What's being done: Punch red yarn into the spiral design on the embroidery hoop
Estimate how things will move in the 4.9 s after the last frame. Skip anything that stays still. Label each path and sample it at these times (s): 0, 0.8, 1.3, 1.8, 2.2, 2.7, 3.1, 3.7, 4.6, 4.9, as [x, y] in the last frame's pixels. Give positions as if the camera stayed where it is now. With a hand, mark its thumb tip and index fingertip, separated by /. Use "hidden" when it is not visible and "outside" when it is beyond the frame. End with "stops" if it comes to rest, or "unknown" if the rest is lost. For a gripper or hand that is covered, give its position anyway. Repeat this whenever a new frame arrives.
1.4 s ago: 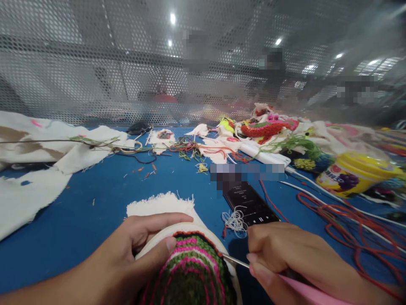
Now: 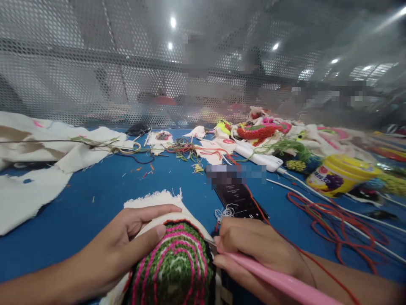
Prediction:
embroidery hoop with green and pink spiral on white cloth: [173, 264] [177, 271] [178, 270] [177, 277] [177, 271] [179, 274] [179, 273] [176, 272] [179, 270] [179, 268]
pink punch needle: [273, 278] [256, 281] [261, 273] [310, 276] [301, 284] [267, 283] [311, 278] [286, 288] [269, 267] [278, 267]
left hand: [176, 229]/[190, 224] [175, 239]/[179, 228] [183, 237]/[194, 225] [181, 239]/[194, 229] [176, 237]/[192, 225] [170, 243]/[182, 229] [171, 239]/[180, 228] [167, 235]/[177, 223] [173, 237]/[191, 229] [167, 237]/[180, 225]
right hand: [220, 259]/[235, 278] [217, 260]/[207, 258] [220, 248]/[232, 266] [236, 247]/[254, 268] [238, 260]/[253, 276] [216, 264]/[223, 270] [238, 253]/[258, 271] [226, 264]/[239, 276] [224, 251]/[235, 268] [223, 250]/[245, 264]

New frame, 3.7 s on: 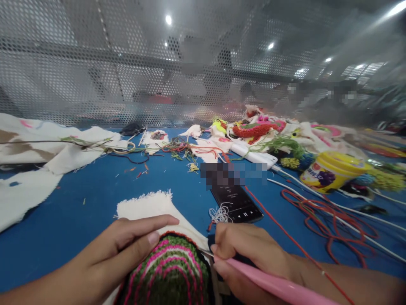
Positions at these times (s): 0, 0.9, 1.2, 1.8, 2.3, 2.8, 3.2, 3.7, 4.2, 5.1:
embroidery hoop with green and pink spiral on white cloth: [167, 272] [169, 270] [171, 268] [167, 266] [168, 261] [165, 263] [172, 265] stops
pink punch needle: [276, 285] [260, 264] [268, 265] [261, 262] [247, 263] [254, 266] [293, 280] [271, 271] [255, 264] [277, 261]
left hand: [159, 235]/[170, 223] [164, 238]/[184, 228] [159, 237]/[173, 225] [165, 227]/[181, 221] [163, 226]/[177, 220] [165, 229]/[182, 223] [163, 231]/[174, 220] [168, 229]/[185, 220] [161, 240]/[175, 226] [163, 233]/[184, 223]
right hand: [218, 263]/[230, 275] [216, 250]/[227, 266] [215, 249]/[237, 263] [211, 245]/[213, 254] [214, 242]/[230, 262] [224, 246]/[246, 269] [227, 250]/[253, 267] [228, 247]/[250, 266] [209, 263]/[224, 271] [225, 243]/[243, 262]

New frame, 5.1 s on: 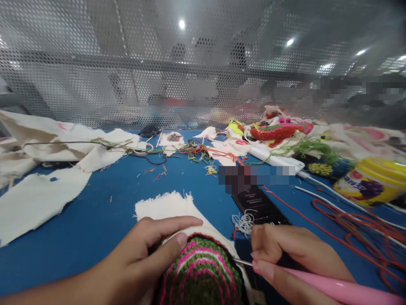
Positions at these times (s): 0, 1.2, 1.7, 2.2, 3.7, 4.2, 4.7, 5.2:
embroidery hoop with green and pink spiral on white cloth: [200, 273] [195, 269] [195, 273] [196, 280] [198, 267] [198, 273] [197, 283] [197, 281]
pink punch needle: [327, 286] [305, 291] [307, 297] [299, 290] [280, 280] [289, 262] [277, 250] [277, 250]
loose red yarn: [359, 234] [359, 234] [359, 234] [359, 234] [359, 234] [359, 234] [351, 227] [380, 243]
left hand: [191, 238]/[210, 229] [183, 239]/[196, 226] [184, 236]/[196, 224] [185, 237]/[201, 222] [191, 238]/[214, 226] [190, 234]/[208, 224] stops
right hand: [257, 256]/[281, 280] [246, 268]/[272, 291] [250, 274]/[273, 288] [236, 277]/[241, 278] [242, 267]/[256, 283] [269, 297]/[239, 233] [277, 155]/[278, 147] [257, 187]/[261, 187]

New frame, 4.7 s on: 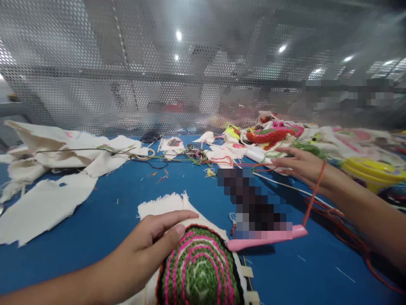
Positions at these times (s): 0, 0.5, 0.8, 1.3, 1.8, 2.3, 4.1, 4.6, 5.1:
embroidery hoop with green and pink spiral on white cloth: [199, 269] [199, 267] [198, 253] [202, 254] [201, 254] [202, 252] hidden hidden [202, 259]
pink punch needle: [266, 238] [266, 238] [281, 255] [280, 257] [274, 255] [278, 252] hidden hidden [280, 258]
loose red yarn: [339, 222] [358, 232] [327, 216] stops
left hand: [190, 226]/[204, 220] [191, 225]/[205, 220] [190, 224]/[200, 218] [195, 224]/[209, 218] [202, 235]/[205, 219] [202, 229]/[204, 217] unknown
right hand: [270, 157]/[271, 150] [252, 186]/[255, 187] [250, 278]/[257, 253] [233, 248]/[238, 256] [233, 249]/[241, 257] [236, 248]/[243, 256] unknown

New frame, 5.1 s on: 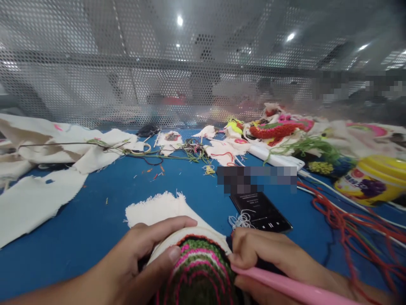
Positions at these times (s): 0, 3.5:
pink punch needle: [292, 287] outside
left hand: [181, 247]/[189, 225] [182, 242]/[186, 236]
right hand: [236, 276]/[257, 294] [237, 290]/[241, 294]

